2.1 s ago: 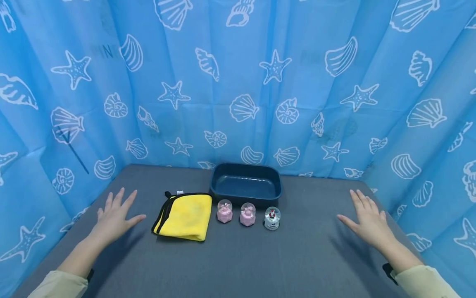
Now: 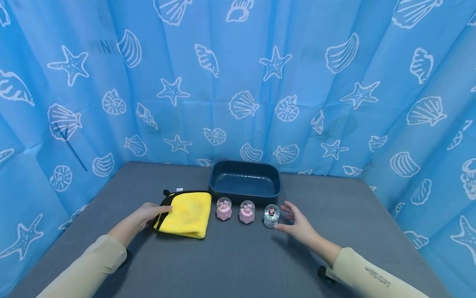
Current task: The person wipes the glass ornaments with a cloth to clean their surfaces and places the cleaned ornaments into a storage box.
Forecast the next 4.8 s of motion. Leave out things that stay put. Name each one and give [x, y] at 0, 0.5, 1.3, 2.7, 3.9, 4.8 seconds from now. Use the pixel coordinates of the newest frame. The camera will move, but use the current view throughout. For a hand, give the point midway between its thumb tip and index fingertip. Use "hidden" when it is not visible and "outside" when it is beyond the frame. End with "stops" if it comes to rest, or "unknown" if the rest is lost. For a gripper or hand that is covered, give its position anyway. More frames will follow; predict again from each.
yellow cloth with black trim: [185, 214] [186, 214] [185, 211] [196, 190] [216, 190] [228, 194]
Santa snow globe with white base: [271, 216] [271, 216] [271, 216] [277, 198] [258, 193] [250, 191]
left hand: [170, 212] [176, 207] [182, 205] [188, 185] [209, 184] [224, 187]
right hand: [284, 214] [276, 213] [274, 217] [277, 199] [257, 194] [249, 192]

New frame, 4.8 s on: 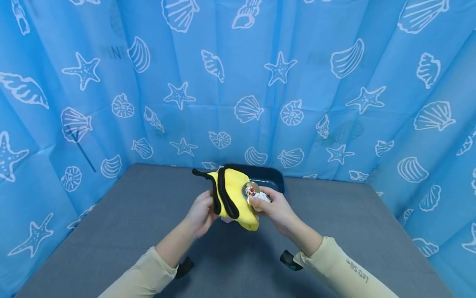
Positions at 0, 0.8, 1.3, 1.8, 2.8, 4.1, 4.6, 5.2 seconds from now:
yellow cloth with black trim: [233, 196] [236, 212] [232, 209] [232, 201] [230, 207] [238, 201] [231, 207] [236, 210]
Santa snow globe with white base: [254, 194] [251, 200] [248, 204] [248, 197] [243, 205] [253, 202] [247, 201] [251, 206]
left hand: [228, 190] [241, 192] [236, 188] [233, 183] [236, 188] [237, 181] [233, 185] [244, 190]
right hand: [253, 195] [250, 206] [249, 204] [255, 195] [250, 205] [255, 200] [255, 202] [256, 208]

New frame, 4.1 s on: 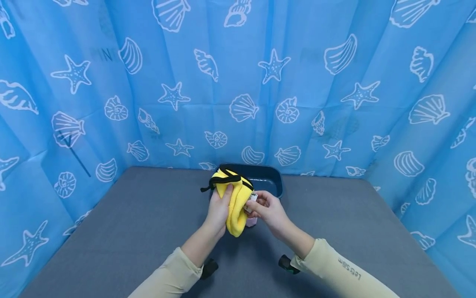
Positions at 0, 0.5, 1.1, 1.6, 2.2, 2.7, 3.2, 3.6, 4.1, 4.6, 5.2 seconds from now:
yellow cloth with black trim: [235, 201] [228, 208] [234, 210] [230, 207] [239, 205] [236, 206] [233, 207] [233, 212] [228, 210] [238, 207] [233, 207]
left hand: [234, 181] [230, 185] [241, 190] [234, 186] [247, 193] [243, 188] [238, 187] [245, 192] [236, 189] [243, 189] [235, 187]

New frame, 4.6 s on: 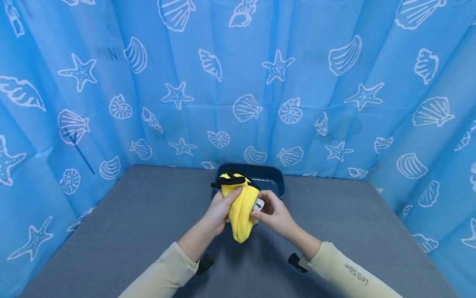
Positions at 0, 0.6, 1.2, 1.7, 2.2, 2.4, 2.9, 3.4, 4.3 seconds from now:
yellow cloth with black trim: [240, 206] [236, 206] [232, 207] [232, 200] [236, 207] [237, 209] [244, 216] [236, 213] [237, 214]
Santa snow globe with white base: [257, 205] [255, 202] [248, 207] [256, 192] [262, 194] [262, 194] [261, 202] [258, 202] [252, 202]
left hand: [245, 188] [238, 186] [236, 185] [224, 182] [232, 186] [233, 188] [250, 194] [246, 195] [245, 193]
right hand: [258, 205] [260, 202] [255, 209] [267, 193] [260, 195] [262, 194] [256, 202] [251, 205] [256, 199]

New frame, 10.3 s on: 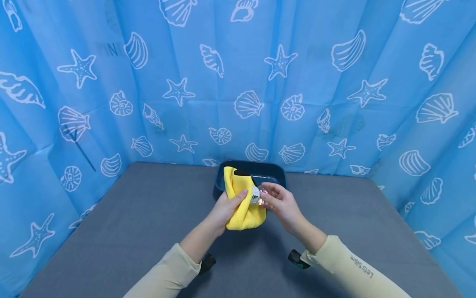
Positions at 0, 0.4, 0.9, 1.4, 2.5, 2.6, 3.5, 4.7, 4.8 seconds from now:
yellow cloth with black trim: [242, 202] [241, 204] [241, 203] [239, 200] [236, 204] [236, 204] [229, 201] [192, 197] [191, 198]
Santa snow globe with white base: [260, 196] [255, 195] [258, 191] [261, 184] [262, 178] [259, 179] [248, 177] [242, 165] [241, 166]
left hand: [249, 188] [244, 188] [248, 189] [242, 186] [225, 185] [230, 186] [222, 192] [186, 189] [186, 189]
right hand: [266, 190] [265, 189] [266, 183] [268, 182] [272, 173] [268, 174] [257, 171] [248, 162] [247, 162]

